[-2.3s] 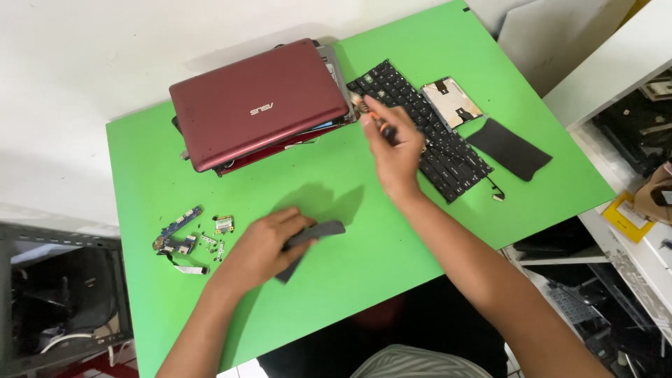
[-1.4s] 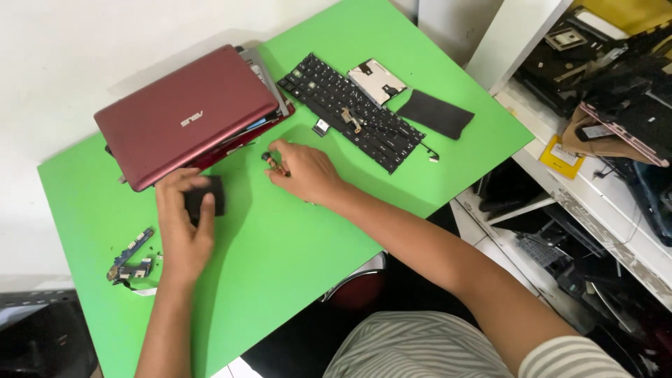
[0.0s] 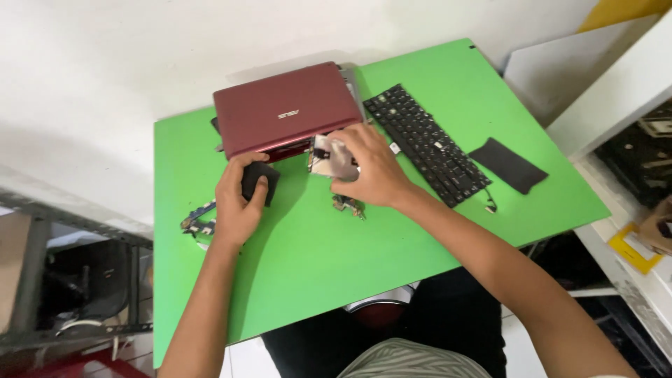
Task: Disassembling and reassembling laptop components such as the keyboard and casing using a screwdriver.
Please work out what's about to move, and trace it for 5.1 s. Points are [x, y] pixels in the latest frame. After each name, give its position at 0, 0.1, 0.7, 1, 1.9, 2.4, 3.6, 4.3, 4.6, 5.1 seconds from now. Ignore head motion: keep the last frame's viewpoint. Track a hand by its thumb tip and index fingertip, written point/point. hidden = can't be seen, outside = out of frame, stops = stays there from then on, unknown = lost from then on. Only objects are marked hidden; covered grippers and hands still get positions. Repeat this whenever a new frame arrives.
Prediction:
dark gray cloth: [259, 182] [248, 179] [276, 181] [355, 211] [348, 155] [343, 175] [352, 186] [341, 186] [352, 182] [344, 187]
small circuit board with ribbon cable: [341, 203] [341, 203] [341, 203] [338, 203] [327, 205] [304, 192] [319, 195] [319, 195] [320, 198] [319, 202]
silver hard drive: [334, 158] [322, 158] [352, 183] [366, 175] [331, 125] stops
left hand: [262, 179]/[263, 159] [248, 176]/[250, 155] [287, 196]/[267, 152] [330, 190]/[304, 162] [329, 220]/[330, 195] [315, 200]/[311, 180] [325, 199]/[324, 190] [323, 197]/[315, 195] [322, 205]/[310, 194] [325, 210]/[311, 182]
right hand: [338, 184]/[330, 139] [325, 184]/[318, 141] [353, 203]/[352, 168] [338, 212]/[334, 177] [353, 144]/[344, 135] [334, 185]/[342, 174] [337, 197]/[330, 191] [324, 202]/[314, 180] [331, 193]/[321, 187] [322, 197]/[314, 195]

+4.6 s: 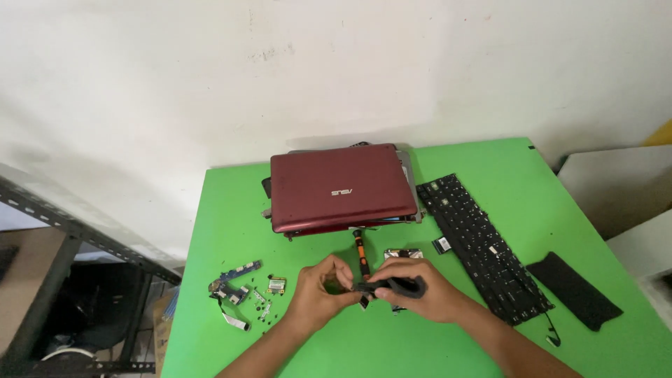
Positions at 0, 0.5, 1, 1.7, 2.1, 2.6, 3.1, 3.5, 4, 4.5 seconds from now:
dark gray cloth: [401, 286] [391, 288] [393, 291] [382, 315] [396, 301] [387, 300] [375, 296] [384, 300] [376, 305] [381, 301]
small circuit board with ribbon cable: [360, 290] [360, 297] [360, 299] [354, 301] [365, 295] [364, 289] [352, 280] [354, 272] [351, 266] [351, 282]
left hand: [360, 297]/[351, 284] [364, 306]/[355, 272] [364, 307]/[354, 271] [354, 306]/[355, 278] [365, 302]/[367, 286] [362, 299]/[364, 282] [361, 296]/[351, 275] [349, 287]/[350, 270] [348, 285]/[346, 256] [352, 281]/[357, 279]
right hand: [377, 293]/[367, 283] [366, 295]/[356, 289] [369, 301]/[362, 293] [370, 314]/[356, 291] [375, 302]/[369, 292] [378, 304]/[364, 283] [362, 294]/[356, 275] [379, 295]/[366, 278] [371, 296]/[357, 274] [371, 294]/[359, 272]

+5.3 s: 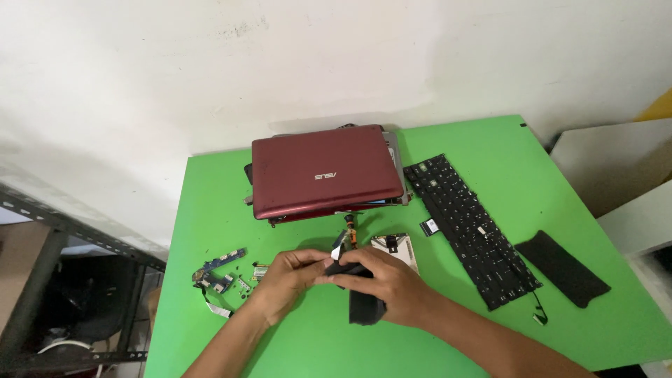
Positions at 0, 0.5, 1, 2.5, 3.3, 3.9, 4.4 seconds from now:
dark gray cloth: [363, 300] [366, 292] [363, 295] [368, 288] stops
left hand: [330, 268]/[337, 260] [341, 270]/[340, 249] [345, 278]/[338, 241] [345, 282]/[342, 242] [330, 254]/[340, 246] stops
right hand: [351, 287]/[329, 277] [353, 276]/[342, 269] [355, 275]/[344, 269] [359, 276]/[349, 263] [357, 265]/[345, 256] [358, 266]/[344, 255] [354, 269]/[341, 260]

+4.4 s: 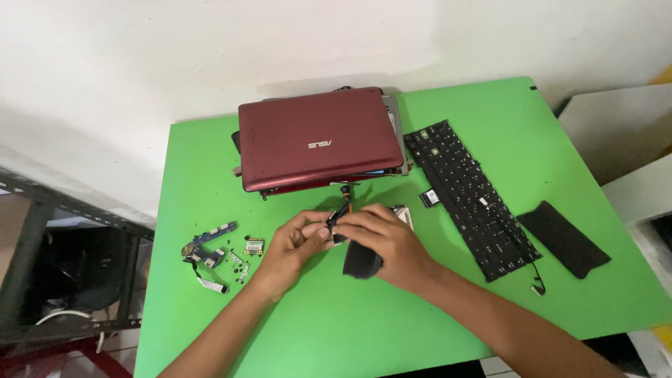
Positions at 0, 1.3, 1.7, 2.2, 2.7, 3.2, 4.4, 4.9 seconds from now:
dark gray cloth: [362, 259] [373, 242] [378, 235] [378, 262] [378, 254] [373, 262] [373, 259] [384, 252]
left hand: [328, 232]/[335, 216] [325, 229]/[334, 217] [326, 229]/[333, 213] [338, 249]/[332, 221] [336, 248]/[331, 228] [336, 241]/[328, 222] stops
right hand: [350, 243]/[336, 233] [358, 233]/[350, 212] [366, 217]/[357, 205] [357, 245]/[342, 241] [360, 235]/[345, 226] [356, 244]/[341, 237] [354, 242]/[338, 236] [359, 231]/[348, 219]

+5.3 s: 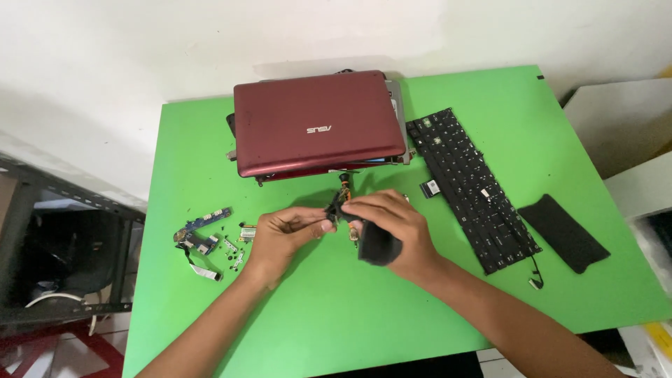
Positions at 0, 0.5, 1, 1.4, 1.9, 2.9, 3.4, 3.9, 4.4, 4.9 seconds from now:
dark gray cloth: [378, 243] [388, 250] [371, 246] [379, 238] [396, 227] [376, 241] [389, 230] [372, 242] [374, 247] [371, 228]
small circuit board with ribbon cable: [334, 208] [342, 221] [339, 215] [340, 217] [339, 214] [340, 218] [345, 217] stops
left hand: [335, 227]/[330, 209] [335, 235]/[338, 221] stops
right hand: [355, 222]/[343, 210] [356, 227]/[345, 219] [356, 225]/[344, 215] [361, 216]/[349, 205] [369, 207]/[366, 193] [352, 227]/[348, 218] [364, 212]/[362, 203] [353, 227]/[347, 217] [354, 229]/[348, 219] [364, 223]/[357, 206]

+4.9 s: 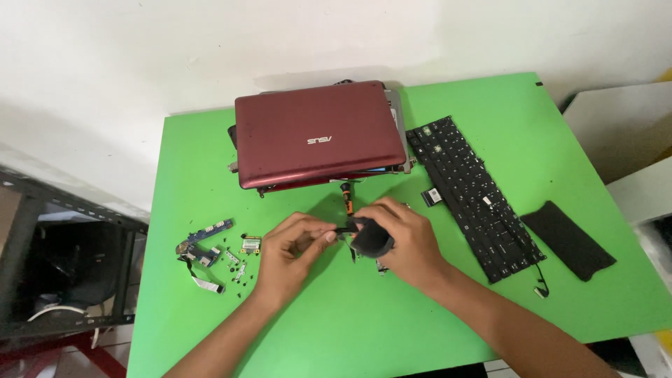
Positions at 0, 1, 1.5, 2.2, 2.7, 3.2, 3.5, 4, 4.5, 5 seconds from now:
dark gray cloth: [371, 238] [381, 249] [368, 261] [373, 256] [373, 257] [372, 261] [376, 247] [410, 202] [396, 214] [399, 211]
small circuit board with ribbon cable: [345, 230] [343, 230] [338, 230] [335, 231] [336, 230] [334, 231] [332, 231] [322, 244] [332, 229] [306, 227]
silver hard drive: [382, 265] [382, 265] [382, 265] [382, 265] [382, 265] [382, 265] [382, 265] [382, 265] [402, 251] [392, 249]
left hand: [332, 236]/[335, 227] [331, 235]/[332, 226] [329, 235]/[332, 226] [322, 231]/[326, 222] [326, 233]/[330, 225] [322, 230]/[328, 226] [320, 228]/[321, 220] [319, 236]/[321, 228] [342, 248]/[346, 224] [379, 264]/[371, 206]
right hand: [364, 233]/[356, 216] [356, 233]/[352, 219] [355, 239]/[337, 226] [354, 242]/[344, 223] [351, 241]/[340, 221] [353, 247]/[337, 230] [365, 244]/[350, 222] [405, 213]/[399, 185] [399, 229]/[385, 194] [394, 221]/[390, 204]

